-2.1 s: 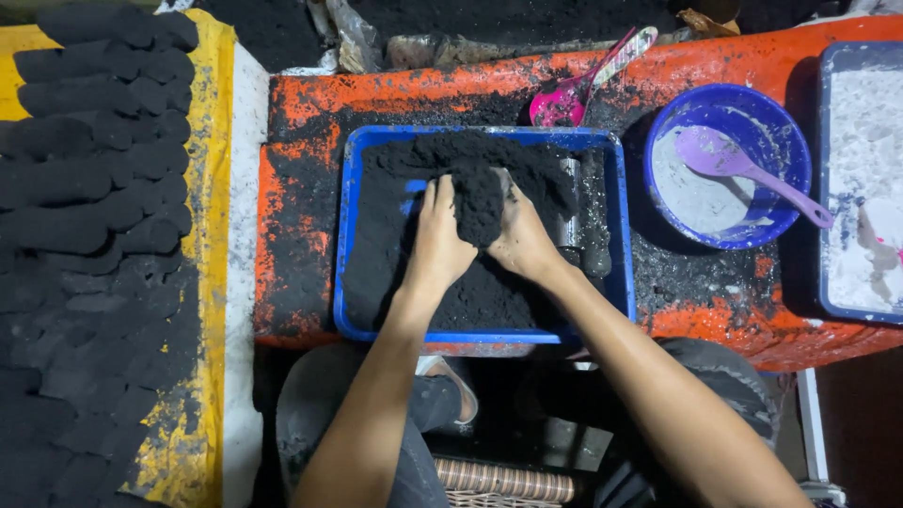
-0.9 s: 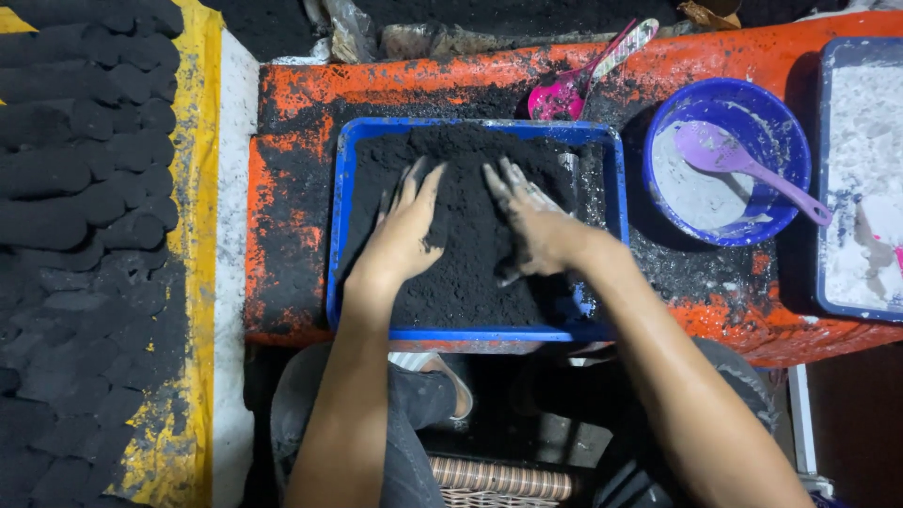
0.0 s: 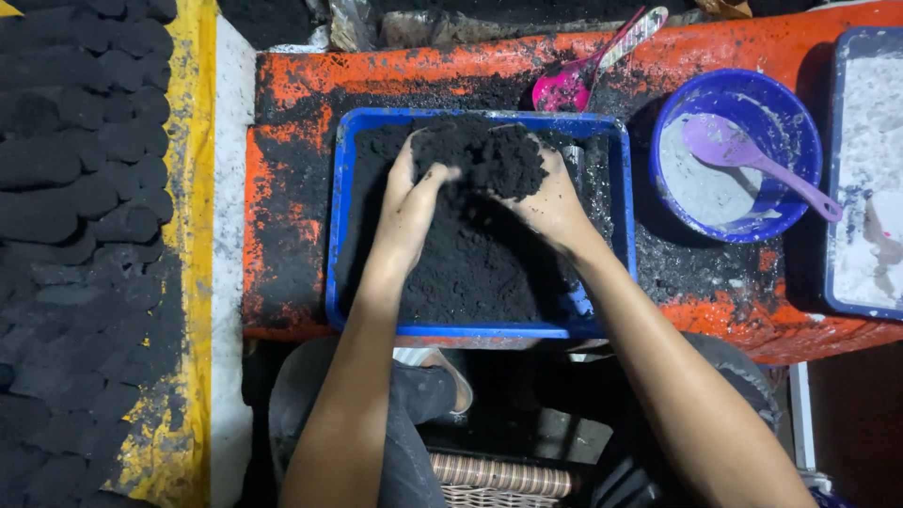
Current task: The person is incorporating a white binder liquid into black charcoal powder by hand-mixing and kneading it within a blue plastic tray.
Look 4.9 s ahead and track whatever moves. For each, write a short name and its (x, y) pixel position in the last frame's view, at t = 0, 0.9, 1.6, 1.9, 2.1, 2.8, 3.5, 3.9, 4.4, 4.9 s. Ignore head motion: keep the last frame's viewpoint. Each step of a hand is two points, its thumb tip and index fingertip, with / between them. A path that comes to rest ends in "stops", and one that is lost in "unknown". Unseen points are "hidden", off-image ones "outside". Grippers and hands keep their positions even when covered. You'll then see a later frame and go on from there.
black charcoal powder mixture: (473, 205) (463, 221) (465, 213) (465, 214) (465, 213) (463, 228) (469, 217) (469, 222) stops
left hand: (451, 163)/(431, 125) (490, 185)/(445, 154) (436, 152)/(408, 142) (444, 158)/(421, 163) (462, 150)/(453, 138) (483, 261)/(408, 210) (447, 178)/(401, 186) (449, 178)/(418, 169) (431, 165)/(432, 188) (450, 203)/(433, 170)
right hand: (475, 179)/(487, 167) (494, 275)/(475, 187) (467, 211)/(469, 160) (467, 188)/(472, 158) (479, 170)/(481, 152) (503, 321)/(499, 195) (465, 200)/(487, 157) (492, 189)/(518, 167) (492, 165)/(491, 172) (493, 184)/(503, 193)

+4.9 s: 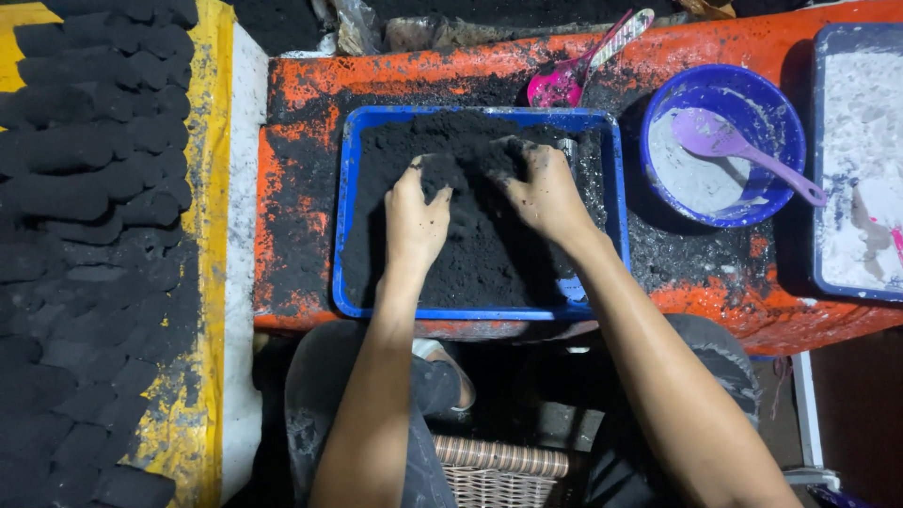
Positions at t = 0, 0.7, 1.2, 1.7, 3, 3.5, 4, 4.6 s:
left hand: (447, 185)/(432, 156) (437, 178)/(436, 172) (489, 199)/(428, 179) (446, 133)/(408, 156) (458, 168)/(457, 159) (430, 171)/(441, 142) (418, 157)/(421, 173) (427, 163)/(402, 159)
right hand: (487, 167)/(497, 176) (498, 188)/(504, 188) (451, 260)/(453, 168) (465, 195)/(473, 152) (478, 157)/(471, 143) (462, 217)/(449, 166) (465, 250)/(445, 202) (469, 286)/(464, 272)

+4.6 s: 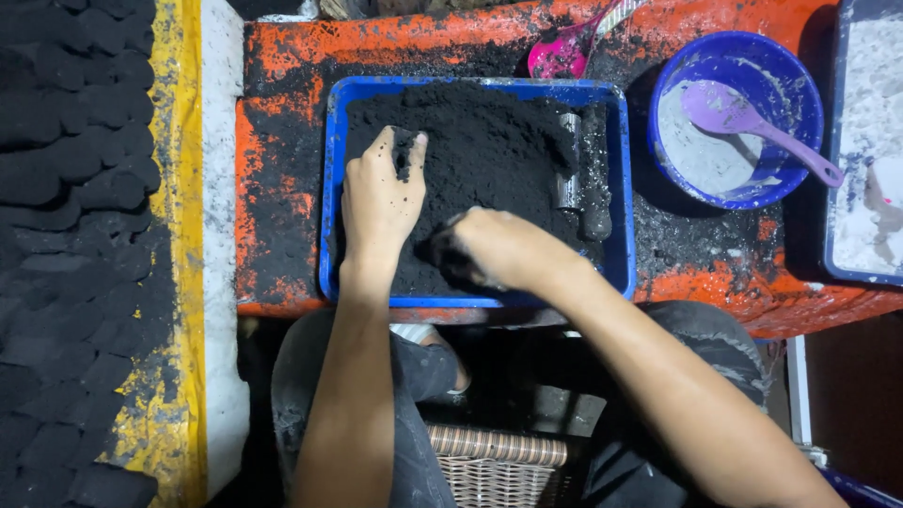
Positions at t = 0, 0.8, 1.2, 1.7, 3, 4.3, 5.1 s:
left hand: (420, 140)/(392, 136) (430, 149)/(399, 142) (441, 167)/(416, 138) (447, 181)/(454, 145) (425, 159)/(404, 124) (408, 187)/(398, 155) (409, 148)/(407, 150)
right hand: (466, 275)/(461, 260) (474, 173)/(473, 177) (493, 210)/(482, 132) (501, 184)/(496, 163) (463, 121)/(475, 58) (475, 230)/(453, 135) (489, 170)/(474, 151)

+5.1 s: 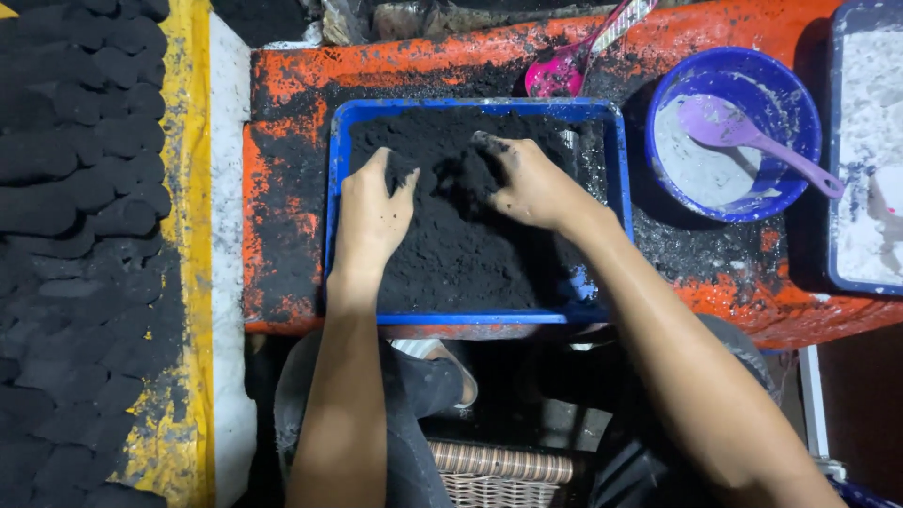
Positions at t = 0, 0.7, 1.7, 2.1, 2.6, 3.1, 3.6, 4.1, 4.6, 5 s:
left hand: (409, 169)/(407, 170) (433, 179)/(400, 140) (443, 136)/(425, 128) (456, 143)/(447, 145) (438, 171)/(438, 157) (444, 172)/(449, 147) (411, 135)/(416, 181) (411, 137)/(414, 176) (418, 151)/(410, 162) (492, 207)/(427, 162)
right hand: (488, 188)/(472, 170) (497, 255)/(474, 150) (465, 175)/(470, 141) (477, 170)/(488, 151) (513, 192)/(521, 171) (498, 192)/(487, 163) (459, 263)/(442, 235) (438, 247)/(443, 248) (479, 194)/(466, 173) (473, 271)/(459, 156)

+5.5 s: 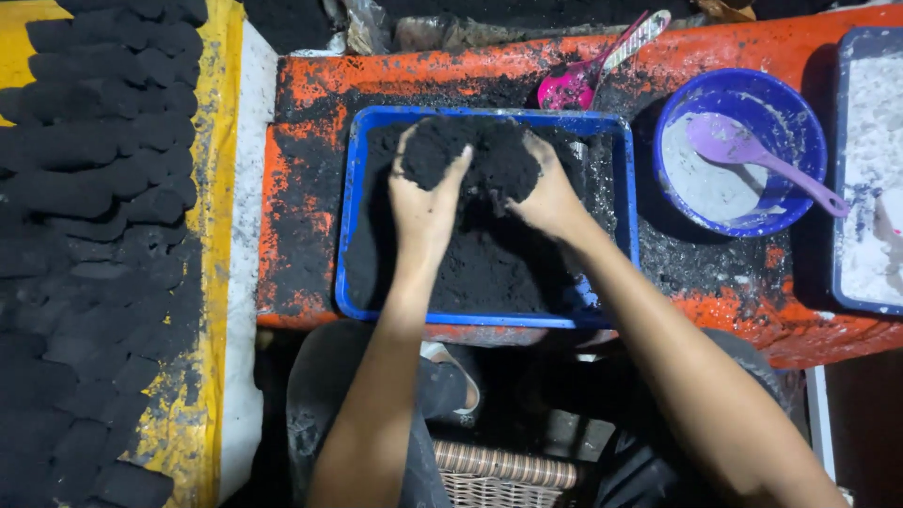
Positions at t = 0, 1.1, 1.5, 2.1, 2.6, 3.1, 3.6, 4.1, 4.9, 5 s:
left hand: (474, 150)/(450, 131) (479, 172)/(469, 145) (469, 170)/(467, 164) (466, 176)/(453, 149) (449, 201)/(448, 169) (460, 168)/(437, 157) (456, 171)/(461, 160) (434, 152)/(445, 137) (442, 158)/(432, 150) (443, 161)/(438, 164)
right hand: (477, 185)/(490, 147) (487, 182)/(490, 159) (497, 293)/(471, 187) (493, 186)/(494, 183) (515, 185)/(521, 190) (515, 197)/(505, 183) (511, 220)/(500, 167) (472, 232)/(462, 194) (496, 181)/(495, 177) (515, 183)/(516, 186)

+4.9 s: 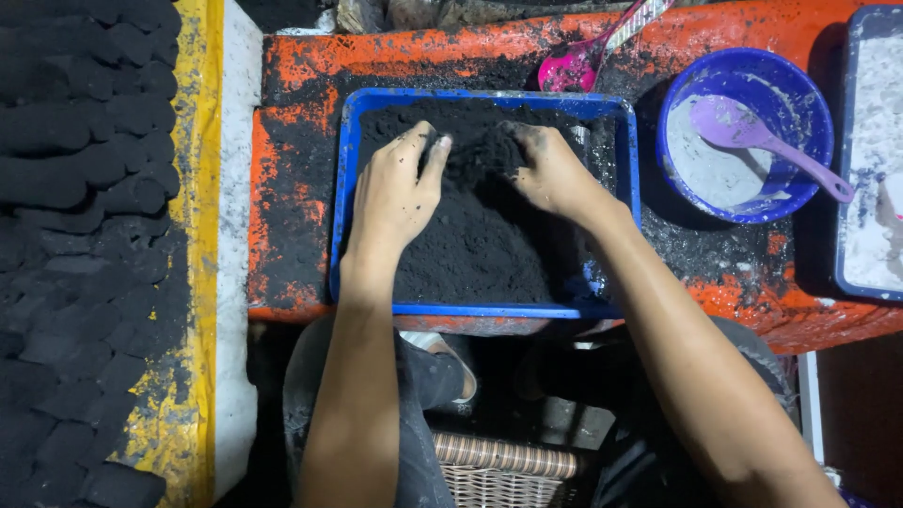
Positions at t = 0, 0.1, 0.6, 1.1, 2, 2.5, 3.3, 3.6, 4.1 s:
left hand: (441, 139)/(429, 131) (442, 143)/(435, 146) (449, 160)/(440, 162) (453, 217)/(448, 158) (462, 188)/(451, 158) (474, 167)/(460, 146) (450, 141)/(435, 148) (438, 140)/(425, 133) (454, 164)/(418, 134)
right hand: (496, 164)/(496, 160) (515, 166)/(516, 169) (513, 171)/(501, 158) (522, 181)/(518, 174) (507, 184)/(504, 176) (499, 218)/(501, 159) (482, 175)/(491, 181) (499, 178)/(500, 177) (494, 176)/(484, 156)

